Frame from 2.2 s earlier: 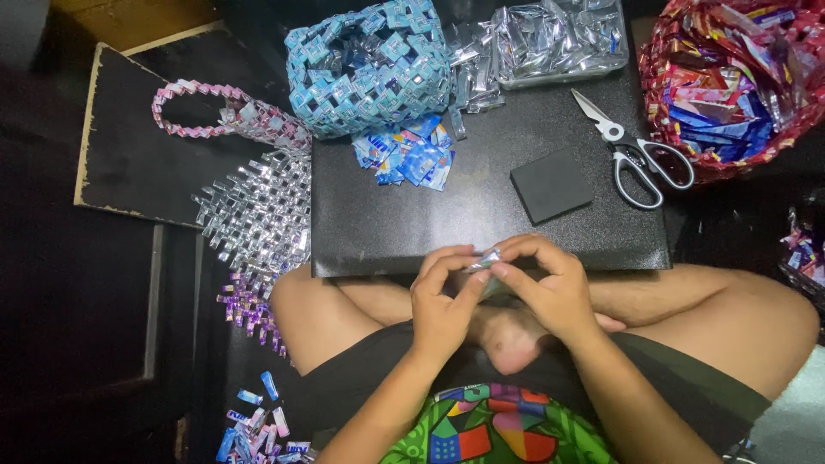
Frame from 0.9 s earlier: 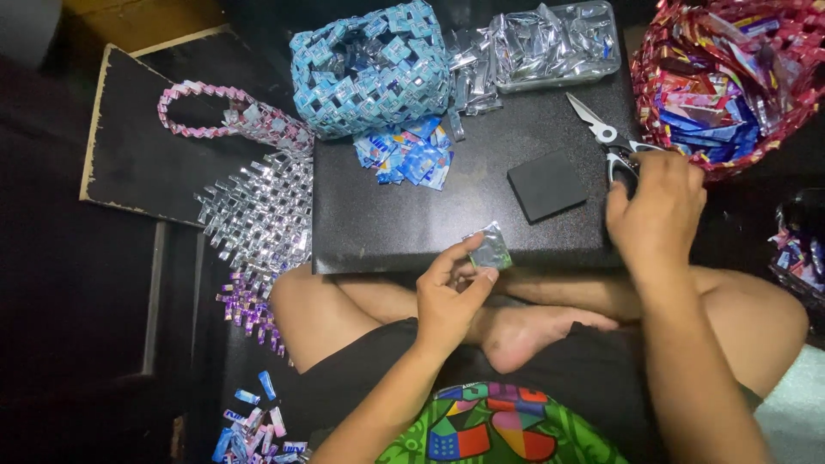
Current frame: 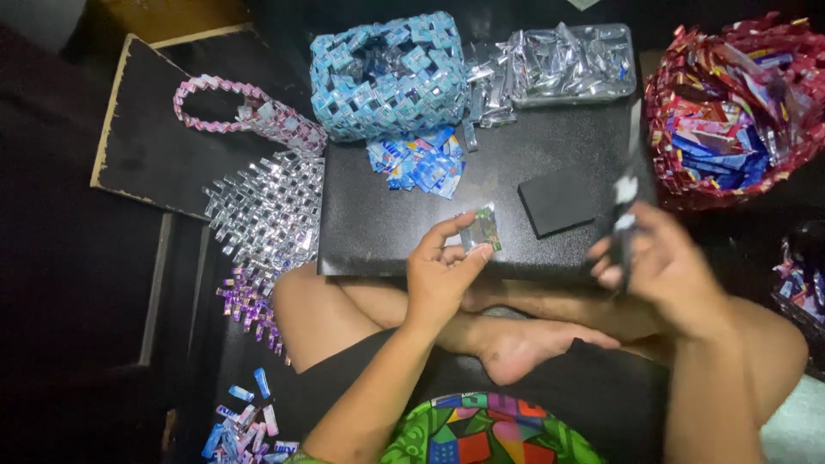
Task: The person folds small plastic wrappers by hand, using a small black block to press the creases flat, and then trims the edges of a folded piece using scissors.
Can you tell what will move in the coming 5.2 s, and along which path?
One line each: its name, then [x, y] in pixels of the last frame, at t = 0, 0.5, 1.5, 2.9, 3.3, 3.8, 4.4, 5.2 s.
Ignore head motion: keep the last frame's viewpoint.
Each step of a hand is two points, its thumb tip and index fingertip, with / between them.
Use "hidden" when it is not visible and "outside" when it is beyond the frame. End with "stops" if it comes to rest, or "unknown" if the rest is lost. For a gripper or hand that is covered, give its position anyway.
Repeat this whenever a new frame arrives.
small silver foil wrapper: [480, 229] [482, 222] [482, 227] [484, 230] [484, 234] [482, 237] [484, 244] [463, 208]
black and white scissors: [627, 213] [516, 291] [507, 288] [505, 285] [507, 283] [505, 280] [509, 274] [616, 191]
left hand: [484, 257]/[470, 219] [487, 248]/[474, 209] [487, 253]/[476, 213] [488, 256]/[476, 217] [492, 263]/[481, 222] [488, 264]/[478, 224] [495, 265]/[481, 229] [463, 229]/[446, 186]
right hand: [625, 266]/[624, 204] [519, 346]/[503, 284] [505, 324]/[495, 286] [502, 314]/[495, 286] [502, 311]/[498, 286] [502, 307]/[496, 285] [507, 294]/[502, 280] [603, 223]/[614, 200]

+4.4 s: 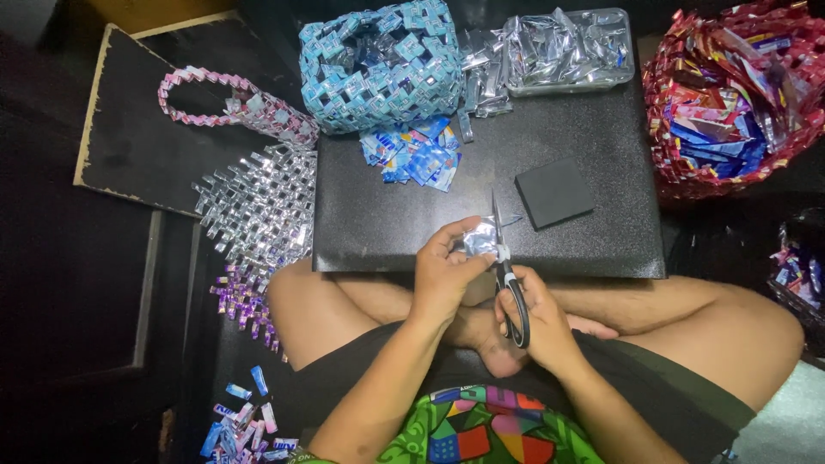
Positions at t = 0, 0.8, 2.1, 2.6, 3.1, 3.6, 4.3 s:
small silver foil wrapper: [481, 238] [459, 203] [460, 204] [454, 211] [469, 218] [472, 227] [474, 235]
black and white scissors: [507, 269] [614, 183] [621, 188] stops
left hand: [492, 260]/[477, 224] [459, 224]/[442, 179] [448, 220]/[445, 189] [444, 215]/[444, 199] [443, 214]/[440, 209] [472, 230]/[460, 215] [453, 228]/[458, 225]
right hand: [505, 289]/[499, 275] [602, 215]/[613, 193] [770, 234]/[768, 227] [471, 223]/[474, 210] [489, 223]/[487, 222] [485, 235]/[493, 212] [496, 229]/[491, 228]

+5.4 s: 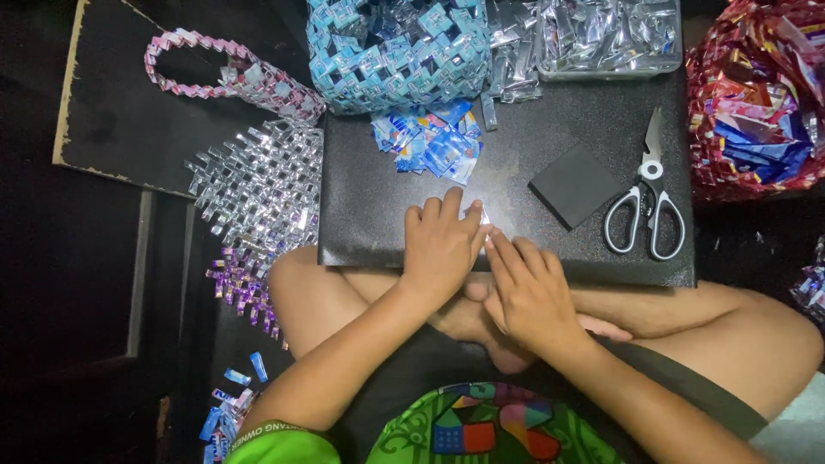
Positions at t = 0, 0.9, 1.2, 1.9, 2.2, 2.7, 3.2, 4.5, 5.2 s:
small silver foil wrapper: [481, 222] [483, 225] [481, 227] [480, 222] [482, 228] [480, 226] [478, 225] [510, 266] [505, 263]
small black block: [574, 186] [519, 194] [517, 193] [518, 213] [515, 193] [525, 226] [559, 188] [574, 194] [574, 194]
left hand: [490, 223]/[475, 206] [493, 238]/[480, 205] [491, 238]/[478, 207] [492, 246]/[480, 206] [491, 245]/[477, 204] [492, 254]/[479, 201] [487, 251]/[477, 203] [503, 278]/[503, 260] [484, 263]/[486, 238]
right hand: [492, 282]/[487, 241] [506, 230]/[504, 209] [508, 232]/[503, 212] [517, 251]/[508, 232] [502, 225]/[501, 205] [517, 263]/[513, 245] [516, 227]/[524, 213] [530, 268]/[527, 249] [501, 296]/[532, 256]

